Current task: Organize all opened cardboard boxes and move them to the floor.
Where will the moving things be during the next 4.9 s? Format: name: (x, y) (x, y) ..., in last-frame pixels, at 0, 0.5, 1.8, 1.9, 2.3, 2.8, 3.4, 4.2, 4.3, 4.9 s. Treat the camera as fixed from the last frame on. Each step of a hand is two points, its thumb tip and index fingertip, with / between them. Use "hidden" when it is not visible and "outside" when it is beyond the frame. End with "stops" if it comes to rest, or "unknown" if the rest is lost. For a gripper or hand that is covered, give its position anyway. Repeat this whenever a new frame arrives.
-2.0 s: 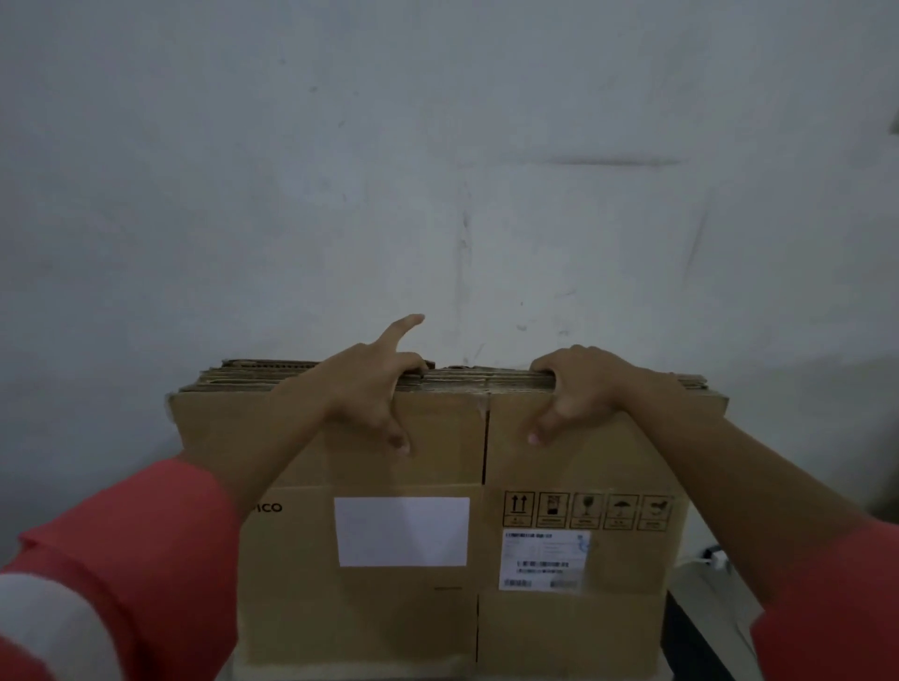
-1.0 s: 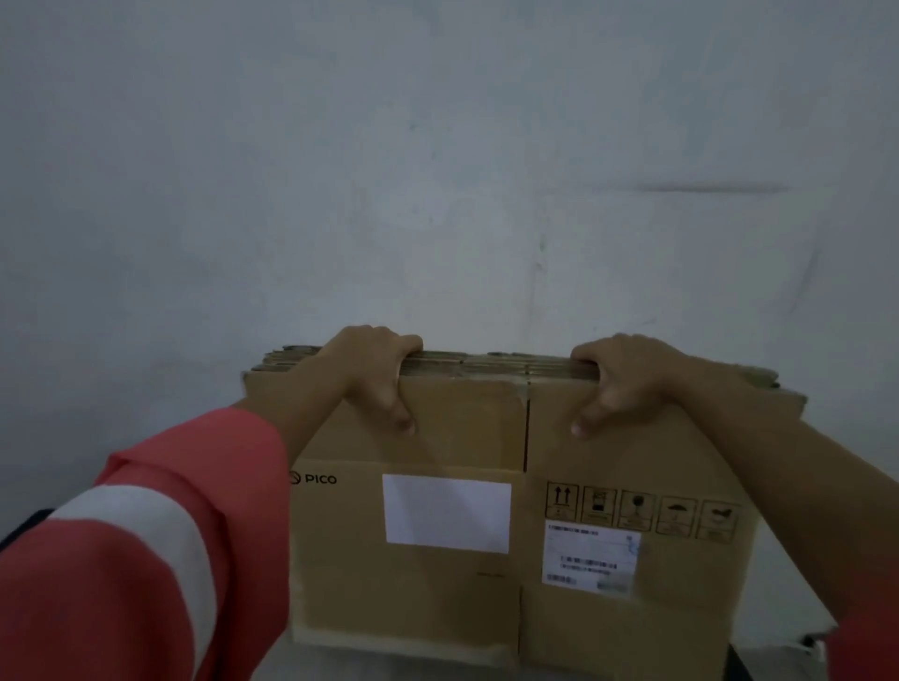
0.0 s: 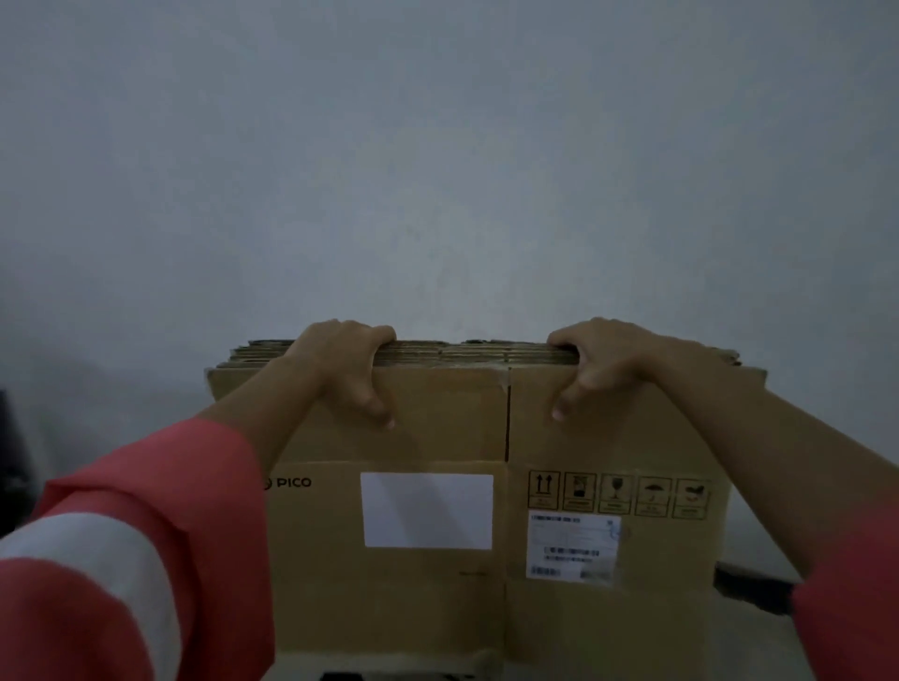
stack of flattened cardboard boxes: (499, 513) (303, 451) (164, 490) (168, 504) (173, 576) (189, 659) outside outside outside outside
left hand: (396, 421)/(394, 351) (229, 386)/(237, 332) (156, 454)/(183, 419) (159, 469)/(186, 435) (165, 544)/(194, 511) (175, 623)/(201, 589) (215, 632)/(210, 578) (234, 634)/(238, 615) (241, 655)/(249, 627) outside
right hand: (547, 415)/(547, 370) (339, 376)/(353, 343) (200, 464)/(224, 437) (203, 481)/(229, 455) (202, 564)/(234, 536) (214, 645)/(240, 616) (245, 658)/(266, 633) (219, 670)/(249, 660) (231, 664)/(263, 656) outside/(288, 672)

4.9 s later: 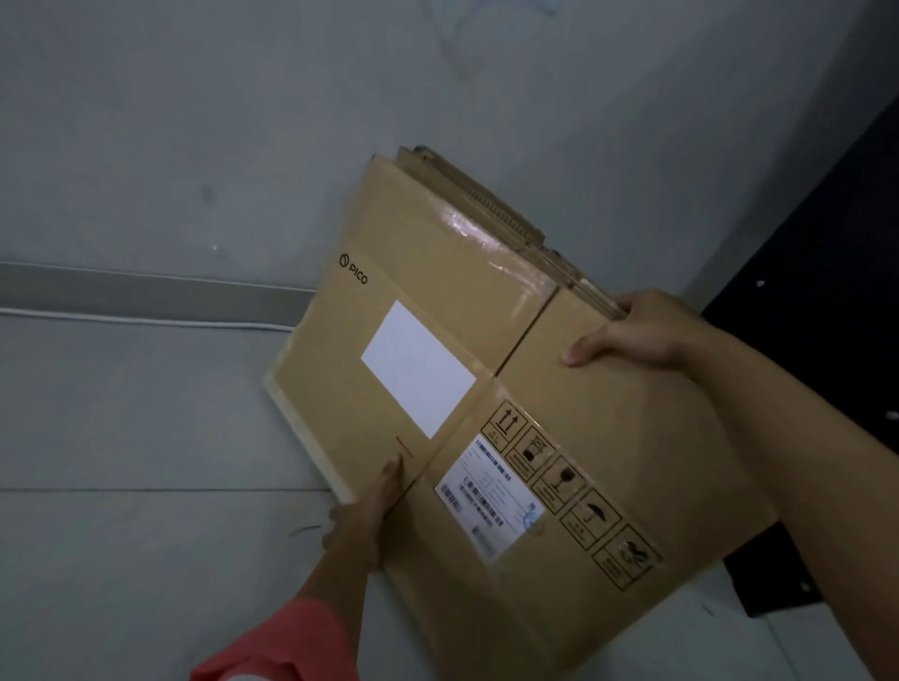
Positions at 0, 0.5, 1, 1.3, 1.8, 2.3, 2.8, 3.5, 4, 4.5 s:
stack of flattened cardboard boxes: (471, 421) (549, 457) (604, 472) (606, 469) (586, 474) (460, 480) (441, 485) (446, 489) (465, 481) (459, 483)
left hand: (404, 462)/(361, 508) (434, 487)/(395, 493) (489, 486)/(470, 507) (489, 496)/(482, 502) (452, 477)/(457, 490) (315, 483)/(317, 490) (318, 489)/(317, 503) (334, 471)/(300, 468) (344, 480)/(305, 512) (351, 488)/(349, 507)
right hand: (556, 357)/(580, 331) (669, 432)/(680, 415) (723, 443)/(743, 425) (727, 444)/(741, 431) (716, 471)/(720, 461) (583, 506)/(589, 495) (558, 474)/(552, 476) (561, 498)/(550, 508) (579, 492)/(564, 507) (559, 506)/(561, 511)

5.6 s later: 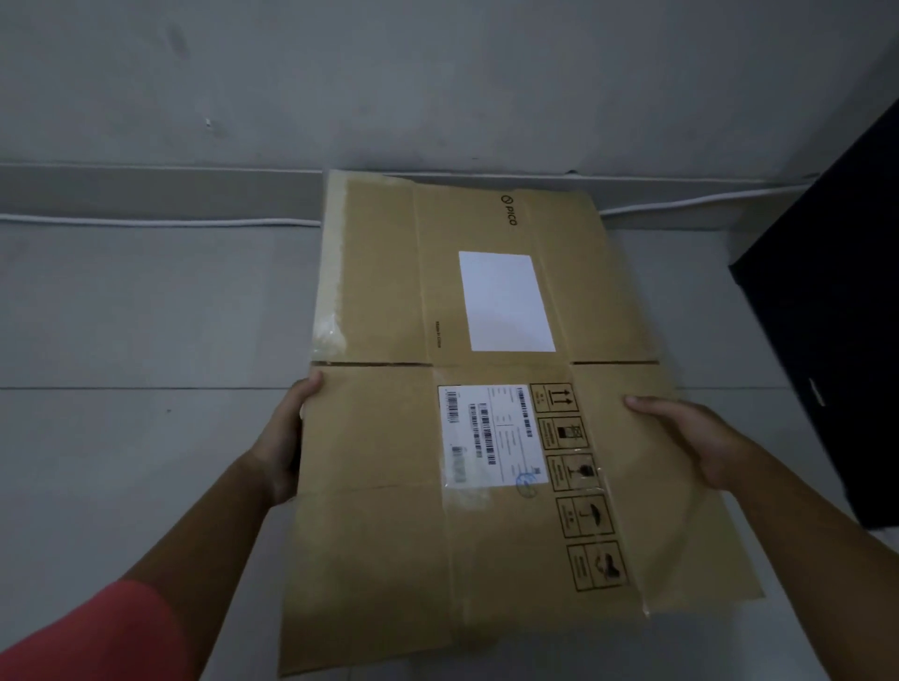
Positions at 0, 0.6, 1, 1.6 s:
left hand: (325, 373)/(365, 398) (327, 376)/(341, 400) (371, 398)/(331, 349) (440, 444)/(396, 365)
right hand: (624, 405)/(618, 413) (602, 390)/(614, 384) (593, 412)/(667, 368) (513, 451)/(557, 368)

